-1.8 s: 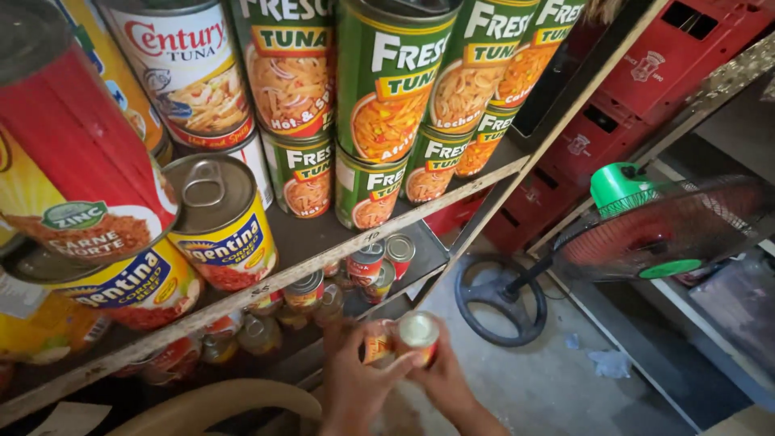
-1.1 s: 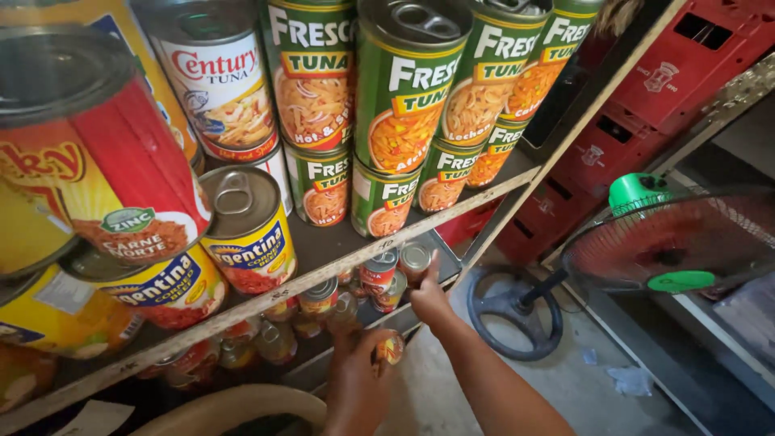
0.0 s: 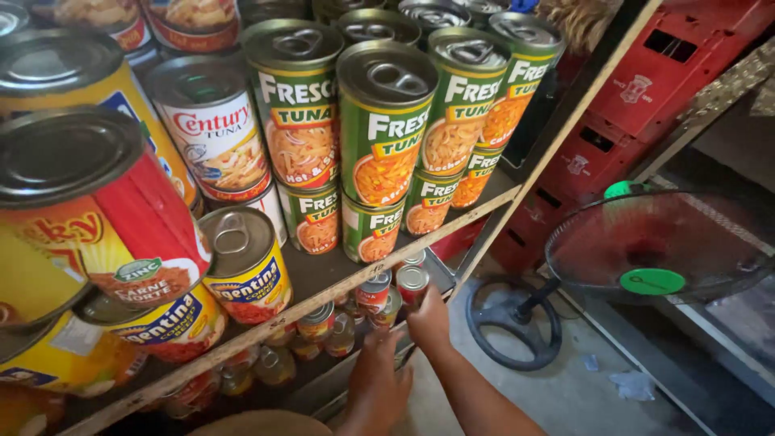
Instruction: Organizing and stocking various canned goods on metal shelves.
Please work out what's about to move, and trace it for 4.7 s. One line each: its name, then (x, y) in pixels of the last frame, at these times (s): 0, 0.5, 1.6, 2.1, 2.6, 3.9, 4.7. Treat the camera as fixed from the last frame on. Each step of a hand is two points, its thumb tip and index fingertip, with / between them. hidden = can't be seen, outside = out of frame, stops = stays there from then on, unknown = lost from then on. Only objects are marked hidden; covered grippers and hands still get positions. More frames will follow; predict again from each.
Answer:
left hand: (410, 367)/(399, 330) (400, 383)/(392, 349) unknown
right hand: (406, 299)/(420, 281) (414, 354)/(430, 317) unknown

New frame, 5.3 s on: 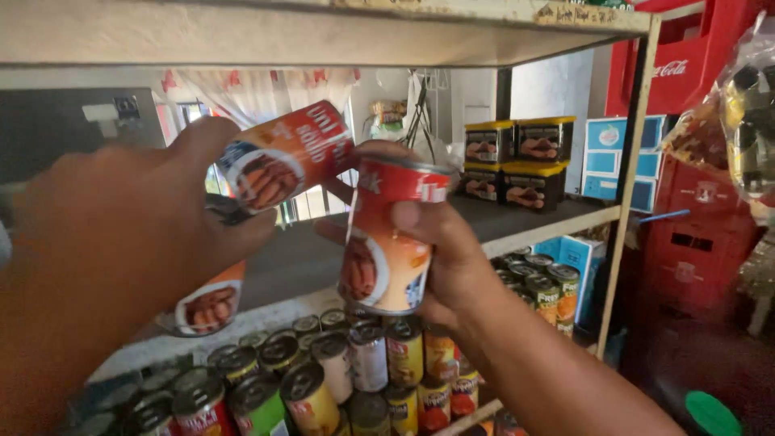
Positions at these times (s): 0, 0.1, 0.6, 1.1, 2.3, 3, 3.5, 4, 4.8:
Uni Pak squid can: (390, 236) (456, 251) outside outside outside outside outside outside outside
Uni Pak squid can: (287, 155) (350, 180) outside outside outside outside outside outside outside
Uni Pak squid can: (206, 294) (266, 339) outside hidden outside outside outside outside hidden
left hand: (250, 224)/(214, 144) (318, 259)/(274, 160) outside outside outside outside unknown
right hand: (395, 206)/(362, 153) (477, 227)/(409, 163) outside/(531, 429) outside outside outside outside outside outside

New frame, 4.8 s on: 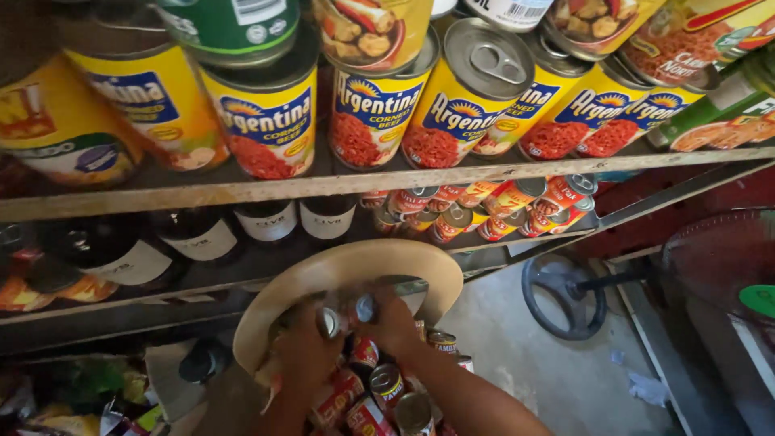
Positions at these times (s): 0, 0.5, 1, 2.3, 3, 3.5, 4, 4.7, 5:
Uni Pak squid can: (327, 323) (336, 314) (328, 303) hidden hidden hidden hidden hidden hidden
left hand: (343, 332)/(318, 304) (343, 330)/(326, 294) (346, 319)/(313, 279) unknown
right hand: (355, 325)/(360, 296) (353, 319)/(354, 288) (346, 313)/(359, 283) (357, 319)/(357, 315) unknown

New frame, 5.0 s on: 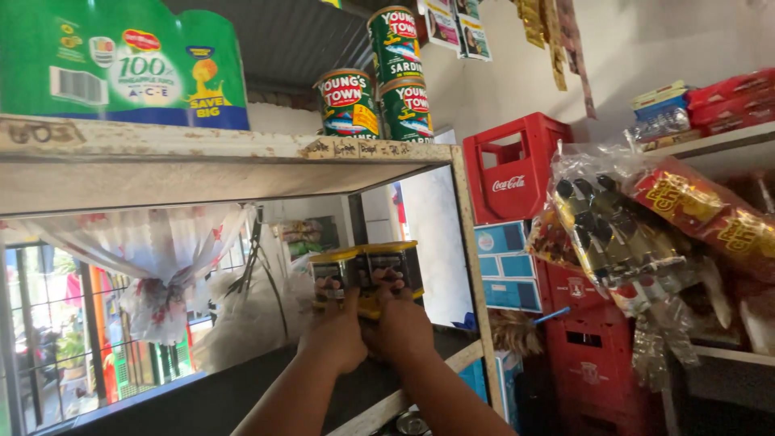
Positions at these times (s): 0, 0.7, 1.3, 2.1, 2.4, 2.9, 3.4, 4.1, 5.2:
black luncheon meat tin with yellow lid: (378, 317) (339, 353) outside outside outside hidden hidden hidden hidden
left hand: (359, 343)/(350, 291) (338, 377)/(329, 319) outside/(130, 411) outside outside outside (259, 363)/(250, 302) (356, 302)/(348, 250) (375, 293)/(359, 245)
right hand: (363, 329)/(384, 294) (341, 350)/(343, 319) outside/(160, 401) outside outside outside (293, 344)/(293, 293) (360, 299)/(370, 252) (385, 270)/(432, 232)

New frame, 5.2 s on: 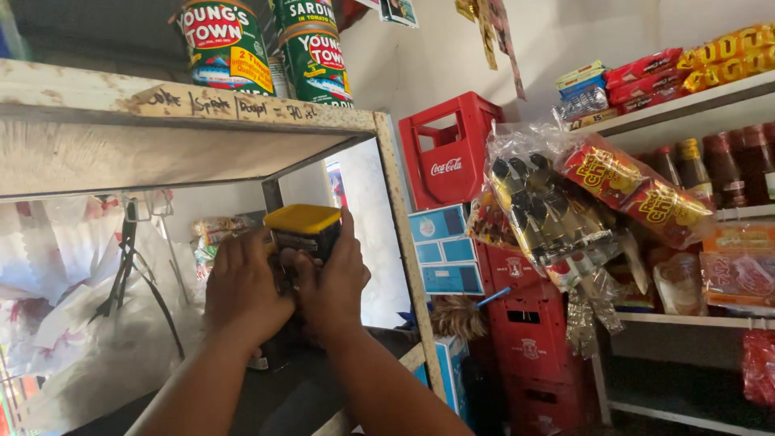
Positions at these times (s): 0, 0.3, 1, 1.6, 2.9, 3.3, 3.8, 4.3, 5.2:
black luncheon meat tin with yellow lid: (303, 242) (267, 251) outside outside outside outside outside outside outside
stacked pair of luncheon meat tins: (269, 333) (269, 333) (269, 333) (269, 333) (269, 333) (269, 333) (269, 333) (269, 333) (240, 313)
left hand: (290, 288)/(265, 233) (263, 274)/(211, 237) outside unknown
right hand: (298, 259)/(350, 210) (273, 262)/(323, 211) outside/(24, 352) outside unknown

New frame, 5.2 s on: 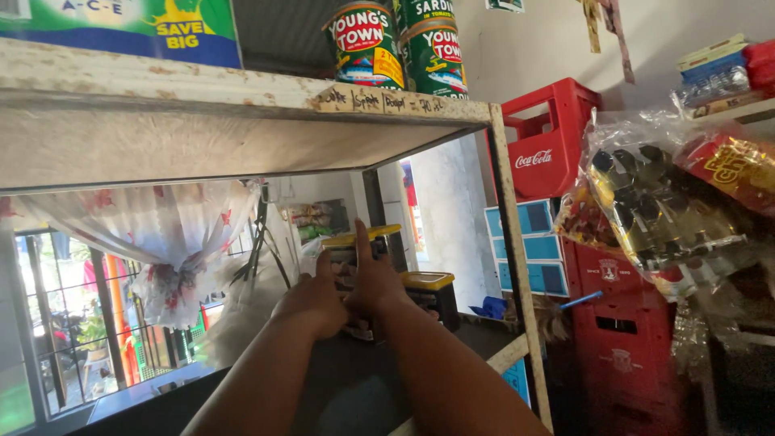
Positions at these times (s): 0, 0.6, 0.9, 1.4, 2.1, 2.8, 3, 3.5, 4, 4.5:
stacked pair of luncheon meat tins: (354, 288) (360, 292) (355, 292) (342, 301) (243, 358) outside outside outside outside outside
left hand: (348, 312)/(318, 248) (352, 308)/(320, 256) (352, 320)/(312, 251) (304, 323)/(256, 260) (221, 388)/(166, 307) outside outside outside outside outside
right hand: (337, 294)/(367, 217) (341, 300)/(366, 223) (348, 310)/(366, 231) (348, 322)/(356, 239) (252, 383)/(254, 261) outside outside outside outside outside

